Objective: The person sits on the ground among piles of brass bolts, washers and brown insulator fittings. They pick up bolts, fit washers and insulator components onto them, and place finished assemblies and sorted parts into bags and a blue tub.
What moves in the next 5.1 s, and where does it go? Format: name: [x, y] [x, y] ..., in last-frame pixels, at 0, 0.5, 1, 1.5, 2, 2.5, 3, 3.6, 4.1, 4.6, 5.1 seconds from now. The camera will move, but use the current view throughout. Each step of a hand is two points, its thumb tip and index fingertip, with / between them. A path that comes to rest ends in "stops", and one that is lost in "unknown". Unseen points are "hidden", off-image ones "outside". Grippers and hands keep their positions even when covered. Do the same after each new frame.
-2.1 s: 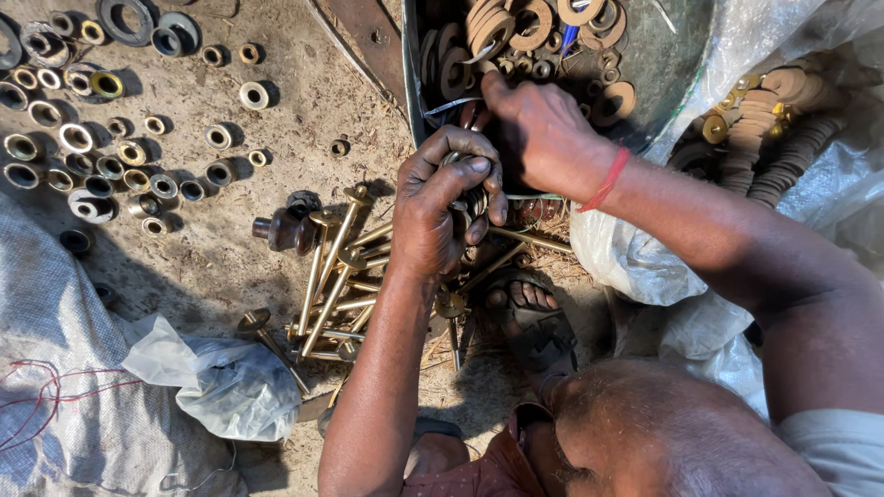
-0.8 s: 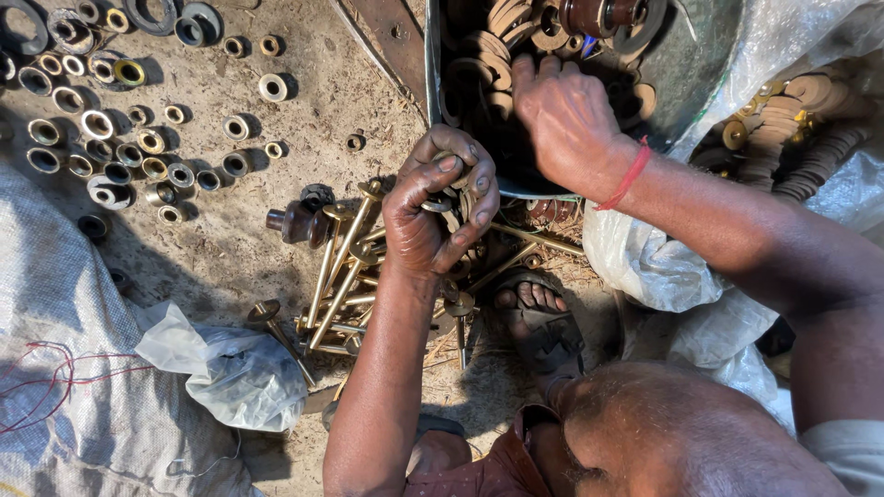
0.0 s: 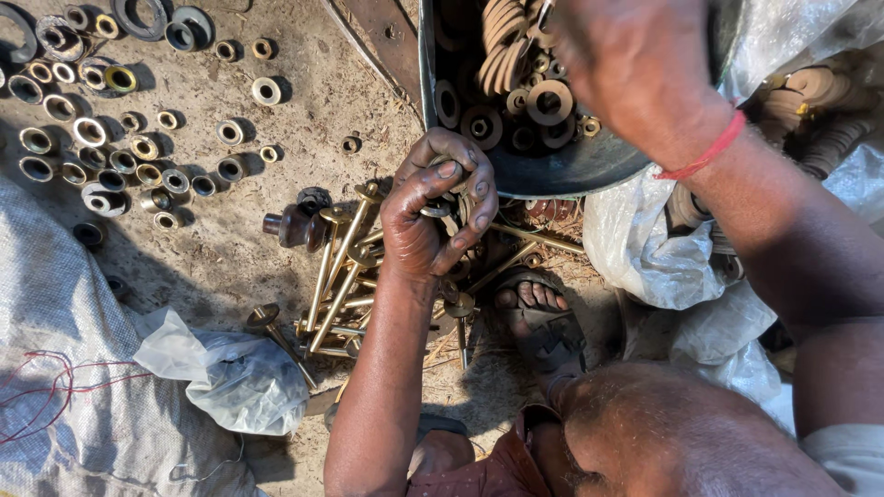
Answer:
handful of metal washers: [450, 202] [450, 202] [451, 204] [449, 201] [446, 200] [447, 202] [447, 203] [452, 199] [505, 207] [293, 245] [256, 263]
left hand: [446, 163]/[462, 160] [449, 160]/[463, 159] [449, 163]/[463, 161] [453, 164]/[467, 161] [441, 156]/[460, 161] [427, 145]/[453, 170] [431, 145]/[456, 169] [441, 138]/[465, 161] [481, 155]/[517, 149] [268, 213]/[279, 199] [248, 224]/[215, 219]
right hand: [592, 53]/[601, 32] [538, 98]/[540, 83] [563, 73]/[548, 67] [588, 98]/[582, 82] [562, 108]/[564, 101] [549, 77]/[531, 61] [541, 103]/[538, 83] [530, 77]/[552, 61] [528, 174]/[527, 149] [443, 165]/[439, 154] [451, 202]/[448, 181]

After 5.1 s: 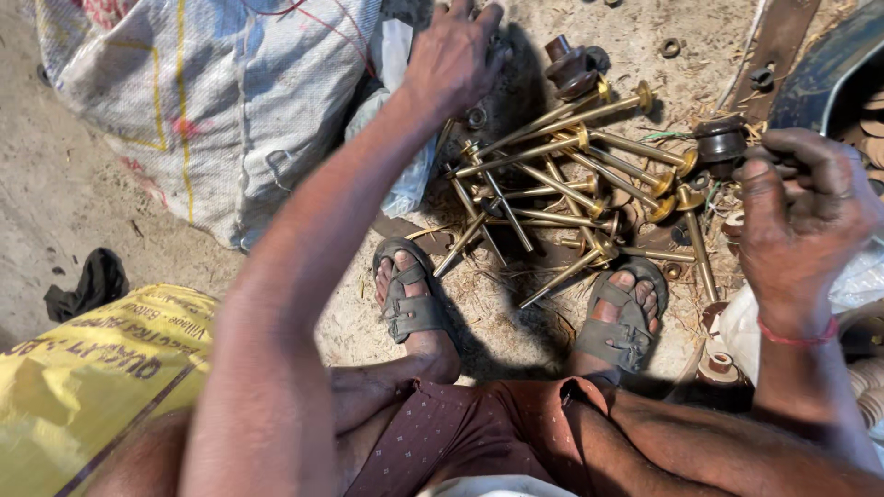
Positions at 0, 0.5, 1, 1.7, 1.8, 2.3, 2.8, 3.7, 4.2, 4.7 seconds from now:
handful of metal washers: [513, 79] [472, 67] stops
clear bag of black rubber bushes: [394, 145] [400, 123] [394, 137] [426, 220] [423, 242] [404, 221] [360, 196] [323, 186] stops
long brass bolt: [449, 147] [449, 147] [449, 147] [449, 147] [449, 147] [449, 147] [449, 147] [460, 144] [459, 123] [528, 178]
left hand: [495, 55]/[481, 26] [414, 141]/[431, 111] [394, 205]/[387, 192] [407, 315]/[395, 303] [398, 322]/[389, 316] [348, 284]/[352, 285] [339, 230]/[339, 199] [461, 144]/[446, 128] [459, 143]/[473, 121] [504, 157]/[505, 191]
right hand: [751, 165]/[765, 148] [632, 197]/[615, 163] [398, 215]/[400, 197] [424, 304]/[438, 287] [435, 321]/[428, 300] [470, 249]/[464, 245] [384, 198]/[392, 190] [493, 177]/[500, 164] [522, 156]/[504, 171] [601, 185]/[592, 173]

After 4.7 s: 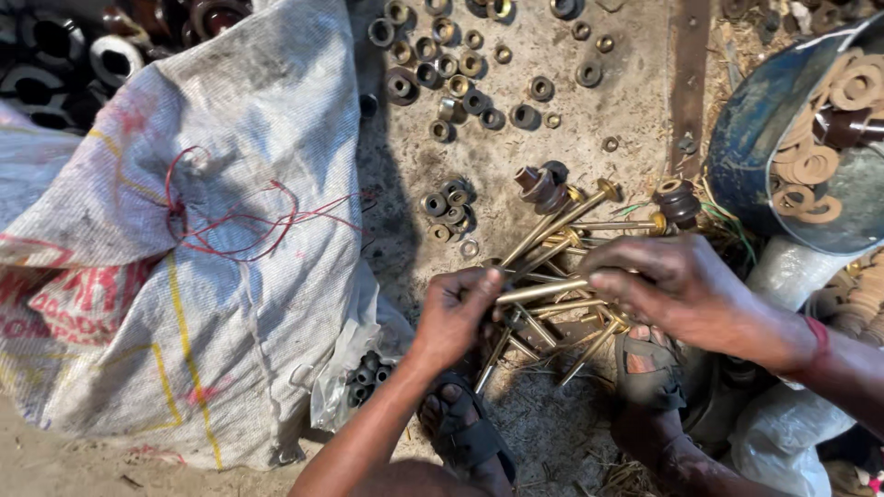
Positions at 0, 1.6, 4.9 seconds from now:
white woven sack of insulators: [180, 242] hidden [210, 281]
right hand: [600, 281]/[583, 267] [673, 274]/[661, 226] unknown

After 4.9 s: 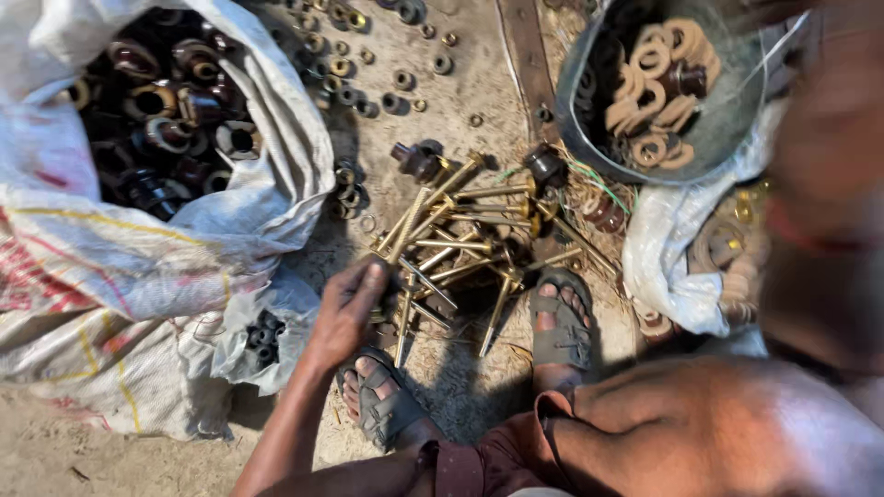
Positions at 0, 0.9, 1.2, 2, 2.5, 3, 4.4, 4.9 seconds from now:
long brass bolt: hidden [419, 272] [425, 264] [320, 237] [279, 225] [328, 213] [274, 263] [291, 233]
tan fibre washers: hidden [434, 256] [431, 245] [430, 140] [430, 140] [454, 131] [276, 277] [304, 267]
brown ceramic insulator collar: hidden hidden hidden hidden [275, 130] [321, 258] [269, 312] [298, 294]
left hand: [377, 270]/[391, 292] [407, 278]/[409, 300] [392, 274]/[408, 266] [322, 272]/[353, 279] [279, 257]/[318, 266] [273, 267]/[341, 223] [240, 326]/[300, 264] [265, 283]/[318, 244]

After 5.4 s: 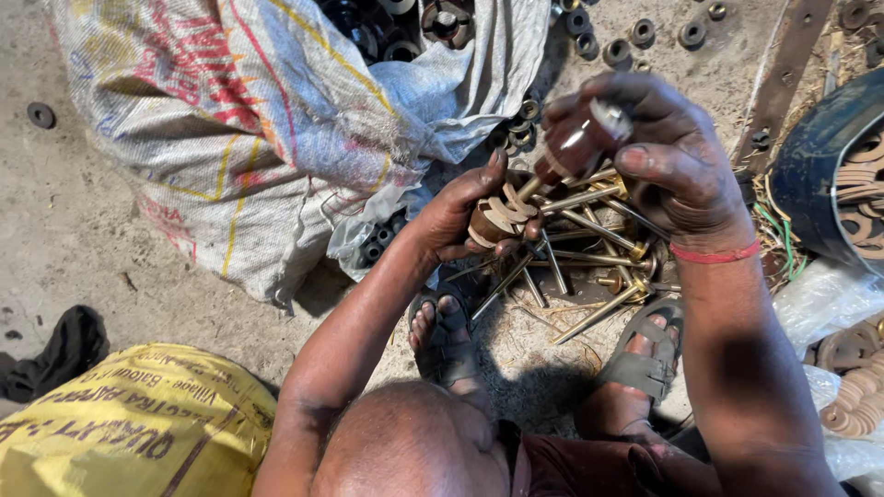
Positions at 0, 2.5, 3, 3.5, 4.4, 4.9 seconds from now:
dark metal bucket of washers: [836, 173] outside outside outside stops
long brass bolt: [528, 191] [454, 227] [489, 247] [514, 286] [524, 281] [528, 303]
brown ceramic insulator body: [583, 138] [437, 252] [473, 261] [496, 291] [507, 286] [500, 304]
left hand: [495, 156]/[551, 186] [445, 277]/[442, 247] [477, 287]/[478, 250] [501, 315]/[500, 286] [510, 313]/[514, 281] [504, 333]/[499, 291]
right hand: [621, 146]/[592, 92] outside outside [844, 151]/outside [755, 242]/[797, 185] [881, 211]/outside

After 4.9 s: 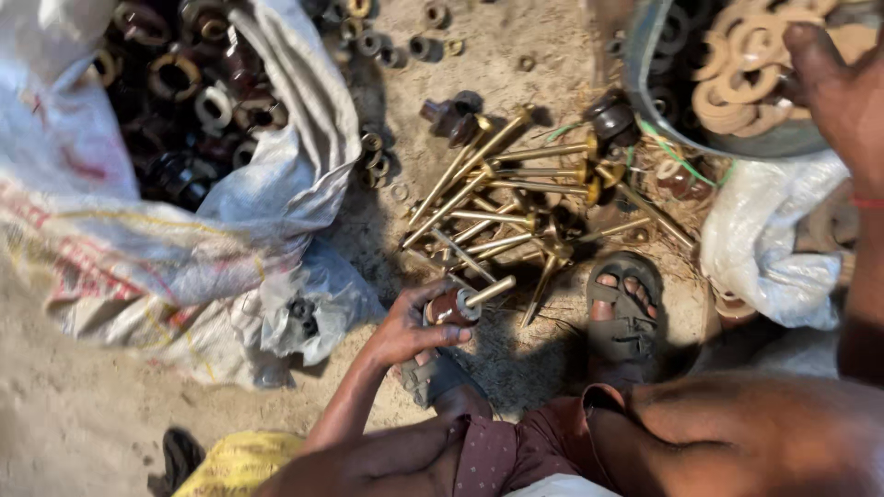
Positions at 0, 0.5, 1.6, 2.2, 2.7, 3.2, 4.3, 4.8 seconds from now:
long brass bolt: [478, 297] [372, 263] [480, 287] [484, 287] [466, 303] [478, 305] [501, 296] [512, 264]
brown ceramic insulator body: [450, 309] [339, 262] [452, 286] [452, 287] [436, 304] [446, 305] [459, 297] [468, 265]
white plastic bag of fibre washers: [787, 242] [787, 242] [787, 242] [834, 213] [836, 232] outside outside outside
left hand: [456, 337]/[453, 293] [346, 266]/[362, 248] [459, 322]/[453, 272] [457, 324]/[454, 274] [447, 337]/[435, 290] [453, 341]/[447, 280] [464, 326]/[468, 284] [476, 296]/[475, 258]
right hand: [793, 48]/[817, 21] [746, 326]/[773, 304] outside [825, 238]/[882, 234] [678, 241]/[770, 217] [840, 238]/[864, 222] outside outside

